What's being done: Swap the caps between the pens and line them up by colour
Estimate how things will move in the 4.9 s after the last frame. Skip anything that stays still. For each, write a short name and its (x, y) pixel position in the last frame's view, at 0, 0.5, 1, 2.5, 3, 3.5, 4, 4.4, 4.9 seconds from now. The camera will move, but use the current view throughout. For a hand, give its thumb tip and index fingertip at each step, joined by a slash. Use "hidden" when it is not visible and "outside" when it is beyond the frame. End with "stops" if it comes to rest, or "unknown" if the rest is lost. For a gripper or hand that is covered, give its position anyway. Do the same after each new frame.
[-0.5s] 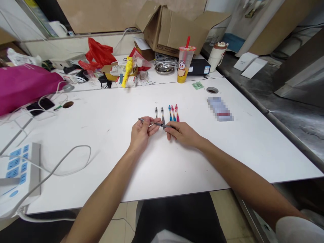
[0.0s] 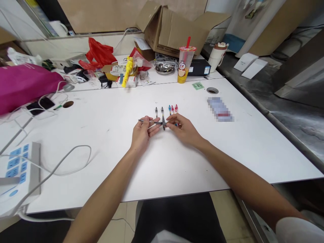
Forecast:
black gel pen: (154, 123) (156, 123) (155, 123) (151, 120) (148, 118) (150, 121) stops
left hand: (148, 115)/(151, 120) (151, 116)/(151, 120) (149, 116)/(152, 122) (140, 113)/(142, 118) (134, 112)/(138, 117) (142, 114)/(145, 119) stops
right hand: (167, 125)/(167, 122) (166, 127)/(165, 120) (166, 126)/(164, 121) (170, 120)/(172, 123) (173, 117)/(174, 121) (172, 119)/(167, 121) (169, 125)/(166, 122) stops

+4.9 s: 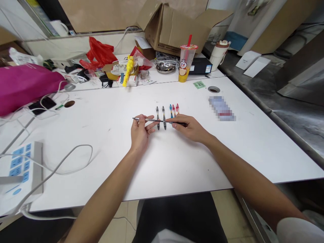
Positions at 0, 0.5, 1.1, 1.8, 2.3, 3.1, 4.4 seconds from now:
black gel pen: (152, 120) (158, 122) (157, 121) (156, 122) (156, 124) (167, 115) (169, 117)
left hand: (143, 112)/(146, 118) (155, 116)/(155, 119) (153, 116)/(150, 119) (153, 116)/(152, 120) (152, 116)/(145, 111) (152, 118)/(151, 113) (151, 119)/(153, 121)
right hand: (173, 125)/(165, 122) (168, 125)/(168, 121) (169, 122)/(171, 126) (168, 125)/(171, 132) (169, 122)/(167, 133) (167, 130)/(163, 124) unknown

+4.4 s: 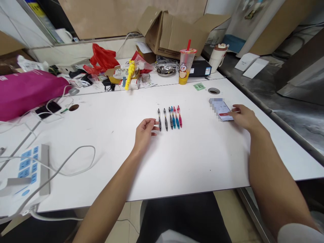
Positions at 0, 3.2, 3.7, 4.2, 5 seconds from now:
left hand: (154, 121)/(155, 122) (172, 188)/(173, 185) (155, 170)/(161, 174) (174, 187)/(173, 180) (174, 189)/(174, 186)

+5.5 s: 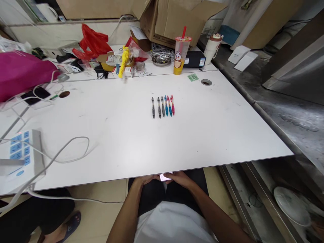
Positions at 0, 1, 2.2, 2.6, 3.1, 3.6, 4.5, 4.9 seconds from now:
left hand: (164, 170)/(165, 170) (163, 167)/(166, 168) (163, 174)/(165, 172) (162, 177)/(165, 172) (165, 178)/(165, 172) (164, 171)/(166, 170) stops
right hand: (163, 176)/(162, 170) (168, 174)/(165, 167) (167, 180)/(163, 173) (166, 178)/(164, 173) (167, 174)/(164, 170) (166, 174)/(164, 170) (170, 176)/(164, 170) (170, 176)/(164, 169)

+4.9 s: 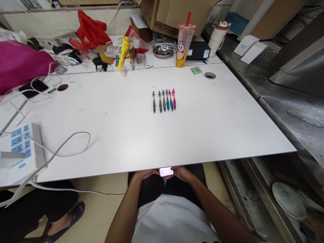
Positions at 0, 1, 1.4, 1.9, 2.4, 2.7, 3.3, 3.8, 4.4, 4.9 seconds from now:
right hand: (170, 170)/(164, 164) (166, 169)/(165, 166) (169, 170)/(165, 164) (167, 170)/(165, 165) (167, 172)/(164, 165) (170, 171)/(164, 165) (166, 165)/(163, 164) (169, 169)/(165, 163) stops

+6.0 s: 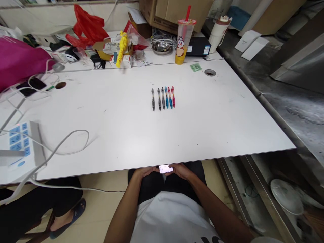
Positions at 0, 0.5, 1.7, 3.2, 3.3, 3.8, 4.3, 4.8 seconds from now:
left hand: (163, 160)/(165, 159) (163, 160)/(166, 159) (163, 161)/(166, 159) (164, 164)/(166, 161) (163, 161)/(166, 159) (162, 160)/(166, 158) (162, 160)/(166, 160) (164, 170)/(164, 162)
right hand: (168, 167)/(165, 161) (166, 167)/(164, 161) (167, 167)/(164, 161) (165, 166)/(164, 161) (166, 167)/(164, 161) (168, 167)/(165, 161) (167, 167)/(164, 161) (167, 160)/(162, 159)

